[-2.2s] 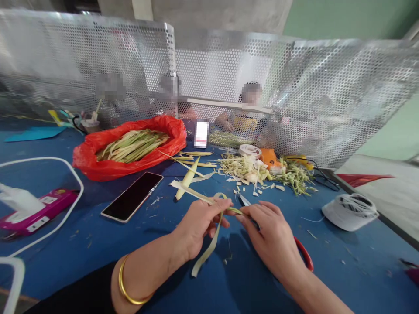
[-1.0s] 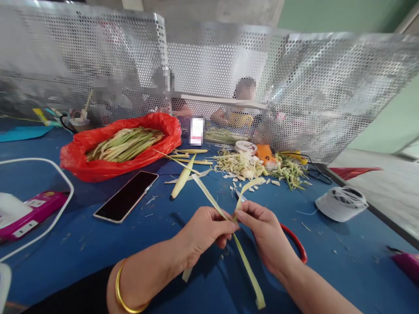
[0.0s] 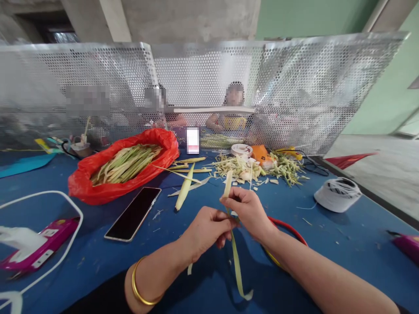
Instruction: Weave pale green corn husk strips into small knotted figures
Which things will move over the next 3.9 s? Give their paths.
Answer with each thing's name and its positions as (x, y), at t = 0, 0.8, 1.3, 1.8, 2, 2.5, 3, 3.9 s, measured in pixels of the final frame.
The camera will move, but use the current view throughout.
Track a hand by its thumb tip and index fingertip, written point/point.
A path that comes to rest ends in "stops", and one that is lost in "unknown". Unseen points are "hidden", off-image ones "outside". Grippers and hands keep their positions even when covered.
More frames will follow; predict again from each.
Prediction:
pale green woven corn husk strips: (231, 218) (222, 210) (225, 208) (229, 219) (231, 223) (236, 233) (234, 227) (231, 220)
left hand: (240, 222)/(230, 236) (226, 206)/(230, 211) (223, 202)/(231, 212) (237, 218)/(235, 229) (239, 224)/(241, 234) (242, 235)/(241, 251) (238, 218)/(241, 231) (238, 215)/(237, 225)
right hand: (220, 198)/(225, 206) (232, 199)/(231, 199) (232, 199)/(229, 205) (226, 203)/(226, 215) (223, 212)/(228, 218) (227, 210)/(233, 215) (228, 201)/(229, 211) (233, 206)/(234, 212)

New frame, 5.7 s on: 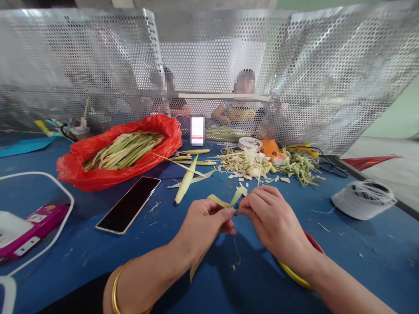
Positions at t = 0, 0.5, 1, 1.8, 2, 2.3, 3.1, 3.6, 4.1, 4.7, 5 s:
pale green woven corn husk strips: (231, 209) (230, 206) (225, 202) (224, 206) (223, 207) (225, 205) (237, 221) (227, 222) (237, 220) (236, 217) (224, 207)
left hand: (239, 208)/(236, 221) (233, 194)/(236, 212) (230, 194)/(235, 208) (233, 208)/(232, 202) (232, 207)/(231, 204) (234, 205)/(232, 203) (243, 220)/(240, 239) (241, 238)/(244, 258) (241, 208)/(247, 229) (240, 209)/(243, 222) (229, 200)/(229, 207)
right hand: (243, 204)/(245, 218) (242, 203)/(239, 211) (242, 205)/(235, 208) (232, 221)/(230, 233) (229, 222)/(229, 235) (242, 216)/(241, 221) (237, 201)/(243, 216) (229, 220)/(230, 225) (251, 192)/(249, 204) (239, 199)/(239, 214) (233, 213)/(233, 223)

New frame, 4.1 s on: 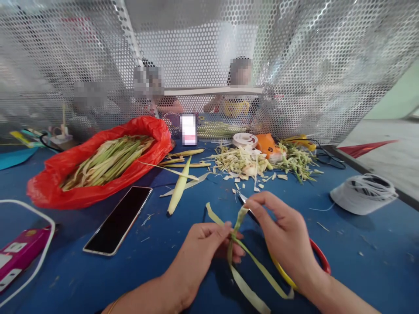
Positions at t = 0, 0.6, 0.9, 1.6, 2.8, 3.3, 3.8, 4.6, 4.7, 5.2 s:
pale green woven corn husk strips: (233, 235) (231, 231) (219, 220) (230, 233) (212, 226) (226, 228) (226, 228) (216, 215) (217, 223) (230, 227)
left hand: (236, 223)/(244, 242) (235, 223)/(240, 236) (223, 212)/(224, 219) (236, 248)/(237, 269) (217, 209)/(223, 218) (226, 217)/(233, 229) (224, 219)/(232, 220) (216, 212)/(216, 214) (221, 218)/(220, 220) (234, 238)/(240, 237)
right hand: (247, 202)/(245, 215) (234, 211)/(236, 226) (228, 226)/(229, 236) (226, 237)/(227, 244) (212, 257)/(201, 257) (230, 218)/(234, 227) (227, 218)/(236, 230) (230, 232)/(220, 225) (228, 240)/(214, 235) (235, 219)/(239, 229)

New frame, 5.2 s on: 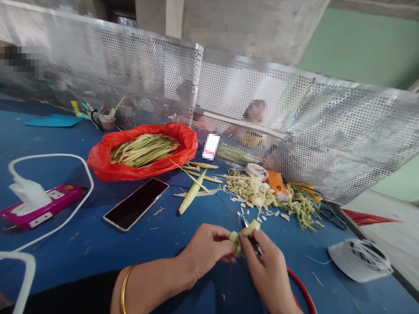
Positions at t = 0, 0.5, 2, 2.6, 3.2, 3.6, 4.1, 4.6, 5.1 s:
pale green woven corn husk strips: (237, 240) (235, 238) (235, 235) (238, 244) (244, 265) (243, 255) (237, 241) (238, 247) (226, 218)
left hand: (242, 249)/(245, 251) (237, 247)/(236, 252) (232, 238)/(229, 237) (234, 245)/(237, 249) (238, 275)/(238, 281) (249, 265)/(241, 276) (243, 242)/(239, 257) (245, 254)/(242, 269) (236, 220)/(236, 222)
right hand: (242, 235)/(243, 246) (239, 233)/(241, 247) (241, 242)/(252, 263) (240, 235)/(237, 240) (261, 221)/(257, 230) (250, 232)/(244, 235) (248, 224)/(249, 242) (249, 223)/(247, 239) (234, 242)/(231, 245)

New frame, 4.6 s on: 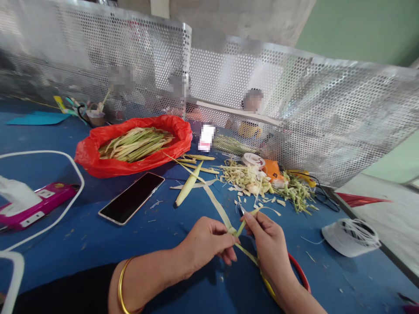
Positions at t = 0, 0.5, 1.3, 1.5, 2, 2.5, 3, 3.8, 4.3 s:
pale green woven corn husk strips: (234, 234) (221, 207) (221, 206) (223, 212) (225, 218) (230, 228) (234, 237) (227, 263) (236, 260)
left hand: (240, 239)/(238, 253) (231, 208)/(231, 210) (227, 207)/(227, 206) (232, 217)/(232, 214) (233, 218)/(229, 222) (235, 216)/(236, 238) (238, 236)/(239, 248) (249, 271)/(241, 286) (259, 277)/(250, 293)
right hand: (244, 211)/(243, 225) (229, 229)/(226, 232) (222, 243)/(224, 256) (240, 224)/(238, 221) (238, 224)/(244, 241) (242, 216)/(237, 225) (236, 220)/(239, 233) (224, 248)/(229, 252) (232, 230)/(237, 242)

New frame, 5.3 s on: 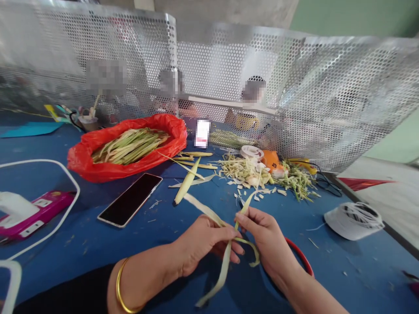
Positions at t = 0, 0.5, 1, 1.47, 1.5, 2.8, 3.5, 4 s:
pale green woven corn husk strips: (234, 234) (220, 205) (220, 208) (219, 206) (219, 206) (229, 227) (232, 232) (225, 232)
left hand: (241, 229)/(242, 238) (228, 209)/(228, 202) (225, 211)/(225, 205) (225, 204)/(226, 203) (224, 203)/(225, 203) (238, 219)/(233, 230) (241, 235)/(235, 243) (240, 246)/(235, 253)
right hand: (233, 212)/(240, 228) (227, 224)/(230, 232) (227, 227)/(231, 241) (225, 228)/(226, 239) (224, 228)/(225, 240) (237, 213)/(233, 222) (232, 213)/(236, 227) (227, 225)/(224, 224)

